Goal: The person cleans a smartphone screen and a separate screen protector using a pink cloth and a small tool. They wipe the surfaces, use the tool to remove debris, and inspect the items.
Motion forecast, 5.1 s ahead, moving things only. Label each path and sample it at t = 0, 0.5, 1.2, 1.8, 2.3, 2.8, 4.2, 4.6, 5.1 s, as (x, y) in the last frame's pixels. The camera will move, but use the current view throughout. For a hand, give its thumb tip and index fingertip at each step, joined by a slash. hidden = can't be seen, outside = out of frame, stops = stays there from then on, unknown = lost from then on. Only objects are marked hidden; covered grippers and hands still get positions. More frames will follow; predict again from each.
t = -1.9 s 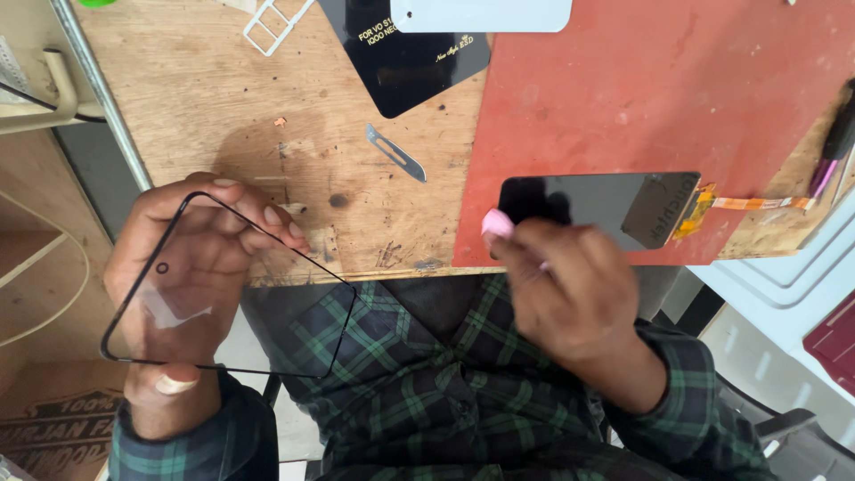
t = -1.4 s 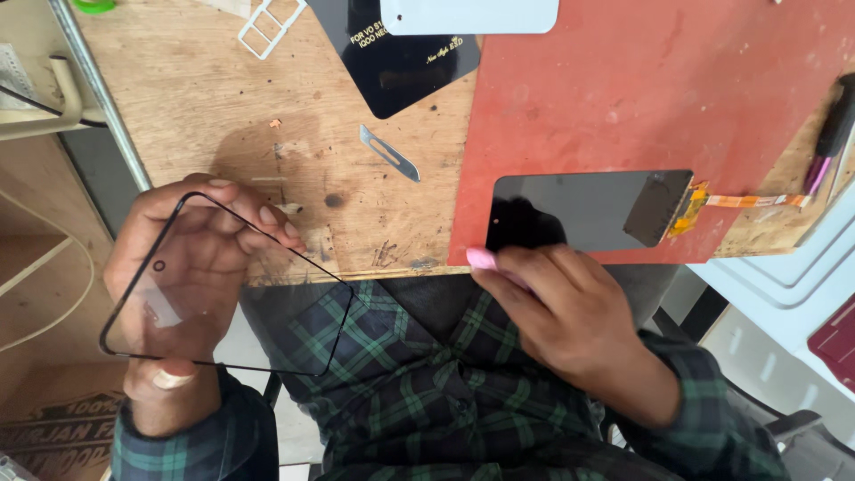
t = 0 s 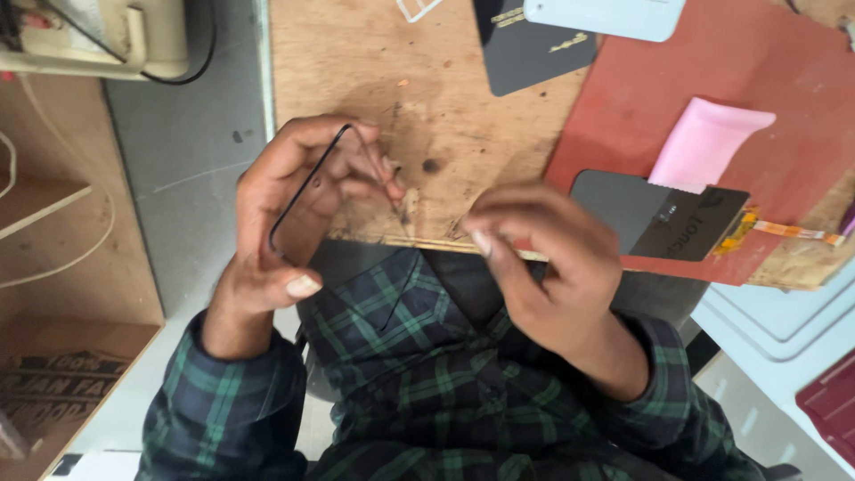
clear black-edged screen protector: (345, 230) (322, 242) (322, 215) (321, 211) (322, 211) (322, 211) (325, 210) (324, 211) (311, 212)
steel scalpel blade: hidden hidden (606, 233) (593, 211) (591, 210) (593, 210) (590, 218) stops
left hand: (309, 280)/(360, 134) (264, 280)/(336, 130) (273, 261)/(328, 126) (279, 258)/(325, 122) (284, 259)/(325, 134) (284, 258)/(324, 135) (292, 257)/(327, 134) (276, 267)/(322, 127) (240, 261)/(297, 140)
right hand: (481, 222)/(477, 217) (562, 347)/(554, 340) (626, 239)/(647, 232) (603, 210)/(621, 204) stops

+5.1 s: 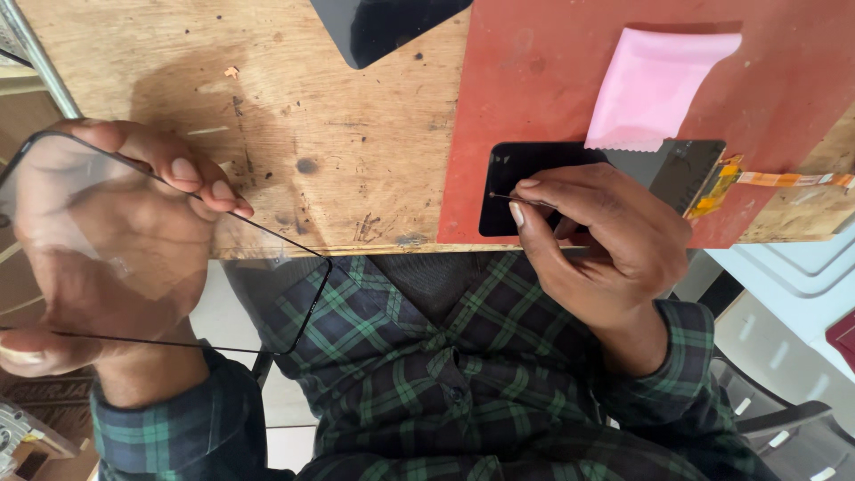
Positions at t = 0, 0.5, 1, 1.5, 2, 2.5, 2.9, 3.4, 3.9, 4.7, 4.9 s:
left hand: (11, 343)/(121, 163) (13, 347)/(119, 160) (18, 349)/(123, 163) (19, 347)/(123, 150) (8, 348)/(119, 148) (14, 351)/(121, 151) (25, 348)/(117, 176) (27, 363)/(114, 173) (23, 350)/(106, 167) (21, 331)/(104, 162) (22, 328)/(104, 160)
right hand: (519, 188)/(530, 178) (517, 187)/(530, 177) (518, 187)/(529, 178) (516, 189)/(527, 179) (516, 188)/(527, 179) (515, 189)/(526, 184) (543, 187)/(574, 159) (517, 194)/(540, 165) stops

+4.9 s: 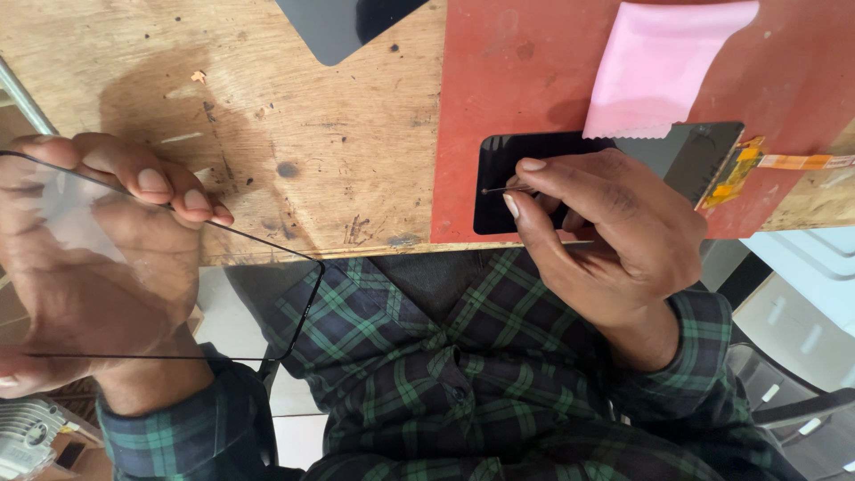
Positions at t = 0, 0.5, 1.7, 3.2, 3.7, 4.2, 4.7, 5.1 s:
clear black-edged screen protector: (123, 267) (123, 268) (126, 265) (129, 282) (148, 286) stops
steel scalpel blade: (514, 188) (516, 190) (514, 193) (520, 236) (502, 229) stops
left hand: outside/(71, 162) outside/(65, 158) outside/(62, 151) (30, 297)/(81, 157) (60, 299)/(107, 182) (65, 297)/(113, 186) (68, 294)/(117, 190) (67, 295)/(118, 194)
right hand: (513, 181)/(536, 157) (515, 181)/(537, 153) (512, 181)/(536, 157) (527, 240)/(536, 250) (507, 241)/(520, 243) stops

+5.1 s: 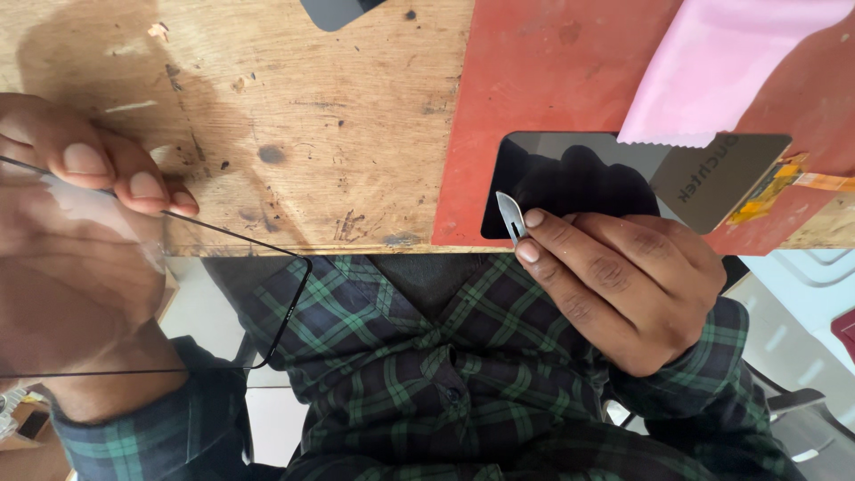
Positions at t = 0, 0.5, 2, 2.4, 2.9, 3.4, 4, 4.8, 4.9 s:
left hand: outside/(44, 161) outside/(47, 167) outside/(61, 181) outside/(63, 182) outside/(67, 185) outside/(73, 189) outside/(74, 190) outside/(84, 195) outside/(85, 196)

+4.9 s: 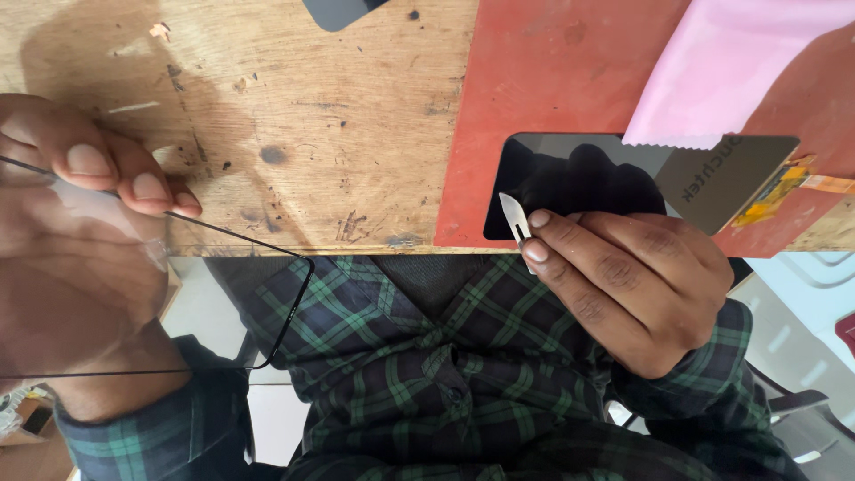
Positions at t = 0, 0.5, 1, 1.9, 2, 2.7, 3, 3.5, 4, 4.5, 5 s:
clear black-edged screen protector: (88, 282) (89, 281) (87, 281) (85, 285) (86, 282) (92, 287) (92, 286) (83, 287) (45, 292) (21, 303) (19, 309)
pink cloth: (721, 65) (721, 65) (721, 65) (721, 65) (721, 65) (721, 65) (721, 65) (721, 65) (721, 65) outside (714, 198)
steel scalpel blade: (518, 227) (518, 227) (520, 225) (541, 229) (559, 229) (541, 200) (536, 200) (584, 206) outside outside outside
left hand: outside/(83, 195) outside/(86, 192) outside/(78, 197) outside/(92, 195) outside/(91, 193) (2, 277)/(88, 190) (3, 279)/(85, 185) outside/(51, 174) outside outside outside
right hand: (520, 240)/(542, 242) (520, 242)/(541, 243) (522, 241)/(542, 243) (549, 226)/(570, 239) (561, 223)/(588, 231) (565, 192)/(578, 175) (556, 192)/(573, 175) (638, 187)/(663, 174) outside outside (714, 200)/(742, 193)

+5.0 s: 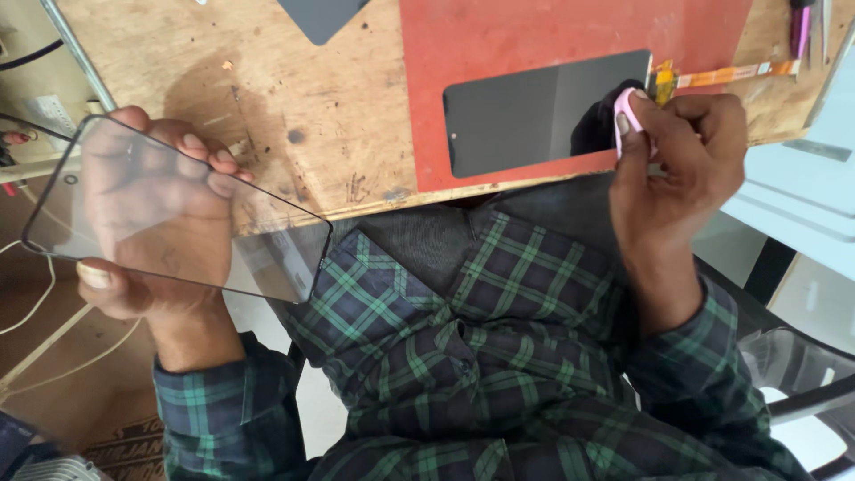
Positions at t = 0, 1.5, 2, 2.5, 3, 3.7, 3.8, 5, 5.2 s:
pink cloth: (625, 118) (347, 174) (622, 132) (426, 163) (530, 444) (638, 168) (640, 147) (398, 187) (461, 182)
left hand: (97, 272)/(149, 148) (92, 268)/(141, 146) (93, 258)/(144, 132) (98, 261)/(151, 134) (95, 261)/(143, 135) (77, 251)/(133, 131) (71, 251)/(132, 134) (75, 259)/(139, 147) (73, 259)/(139, 146)
right hand: (631, 122)/(637, 105) (373, 183)/(361, 159) (627, 126)/(635, 108) (428, 177)/(425, 163) (545, 468)/(495, 446) (646, 162)/(657, 145) (649, 140)/(663, 122) (401, 199)/(398, 167) (481, 186)/(488, 166)

